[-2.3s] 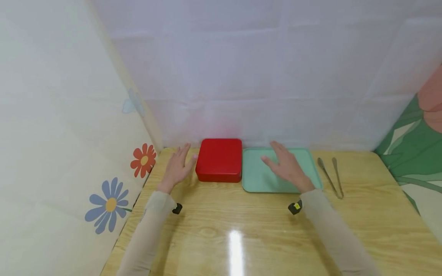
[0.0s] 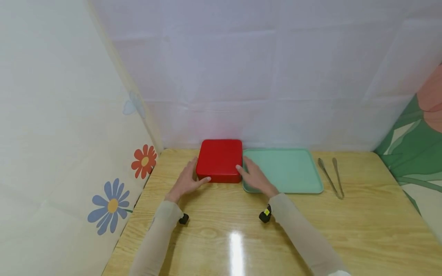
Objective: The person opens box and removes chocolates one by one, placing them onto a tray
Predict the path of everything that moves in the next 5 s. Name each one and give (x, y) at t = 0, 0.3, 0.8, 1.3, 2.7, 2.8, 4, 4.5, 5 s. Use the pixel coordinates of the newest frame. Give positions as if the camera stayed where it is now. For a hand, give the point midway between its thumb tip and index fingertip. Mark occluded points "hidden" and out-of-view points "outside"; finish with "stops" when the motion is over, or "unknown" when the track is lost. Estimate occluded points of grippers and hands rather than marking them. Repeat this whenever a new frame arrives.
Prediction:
red square box lid: (220, 157) (220, 157) (220, 157) (219, 157) (219, 152) (220, 152) (228, 156) (227, 159) (227, 164)
left hand: (197, 167) (199, 168) (200, 168) (200, 168) (190, 158) (191, 158) (198, 160) (195, 162) (195, 167)
right hand: (232, 161) (231, 160) (229, 159) (229, 158) (230, 156) (230, 156) (239, 161) (239, 164) (243, 166)

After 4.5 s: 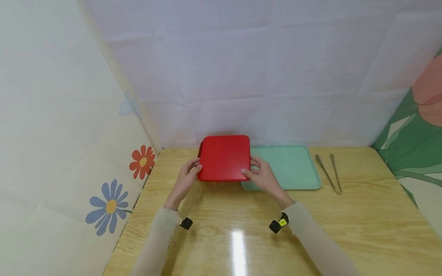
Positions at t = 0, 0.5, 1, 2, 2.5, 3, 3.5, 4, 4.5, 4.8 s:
red square box lid: (225, 158) (224, 163) (222, 170) (215, 183) (214, 189) (213, 193) (213, 198) (213, 201) stops
left hand: (193, 162) (193, 166) (189, 174) (182, 182) (181, 184) (180, 187) (181, 192) (182, 196) (185, 198) (185, 199)
right hand: (237, 162) (240, 164) (238, 168) (234, 179) (233, 185) (232, 189) (231, 195) (230, 197) (228, 198) (228, 201)

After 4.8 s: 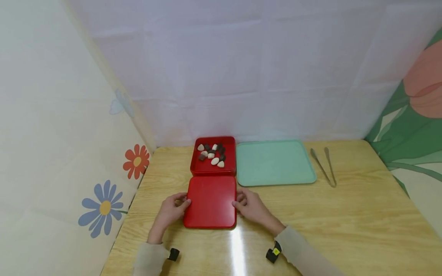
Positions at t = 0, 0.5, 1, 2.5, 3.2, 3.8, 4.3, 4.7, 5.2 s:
left hand: (181, 198) (182, 199) (182, 200) (183, 191) (186, 182) (188, 178) stops
right hand: (225, 198) (225, 200) (226, 200) (229, 193) (237, 188) (250, 183) (261, 179) (269, 176) (283, 170)

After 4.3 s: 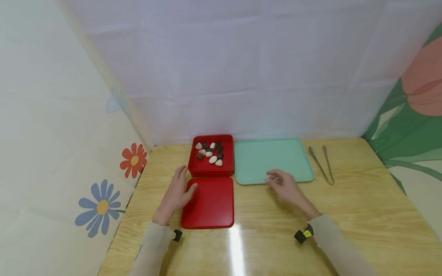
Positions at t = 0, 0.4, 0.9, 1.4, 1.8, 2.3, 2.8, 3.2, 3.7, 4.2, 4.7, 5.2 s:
metal tongs: (324, 166) (324, 166) (324, 166) (324, 166) (324, 166) (324, 166) (324, 166) (324, 166) (324, 166) (320, 160) (320, 159) (318, 155)
right hand: (259, 177) (268, 174) (281, 168) (289, 166) (296, 160) (303, 158) (308, 157) (313, 157) (314, 157) (315, 159) (315, 159) (311, 156)

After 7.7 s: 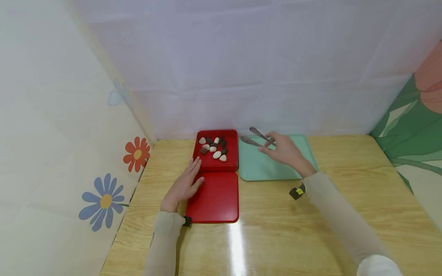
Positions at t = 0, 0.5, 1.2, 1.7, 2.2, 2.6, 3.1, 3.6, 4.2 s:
metal tongs: (261, 140) (252, 140) (242, 146) (238, 150) (236, 153) (235, 154) (234, 155) (233, 157) (231, 157)
right hand: (254, 143) (245, 144) (234, 150) (230, 155) (229, 158) stops

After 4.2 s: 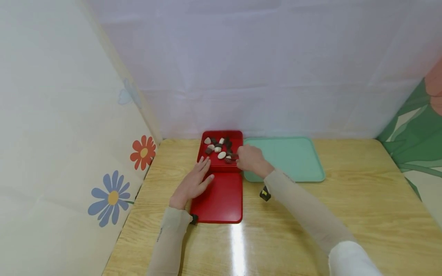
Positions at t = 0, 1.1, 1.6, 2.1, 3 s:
metal tongs: (236, 158) (242, 146) (251, 140) (257, 143) (260, 147)
white heart-shaped chocolate: (229, 158) (232, 144) (241, 138) (247, 141) (250, 144)
right hand: (233, 162) (235, 147) (244, 145) (249, 145) (254, 150)

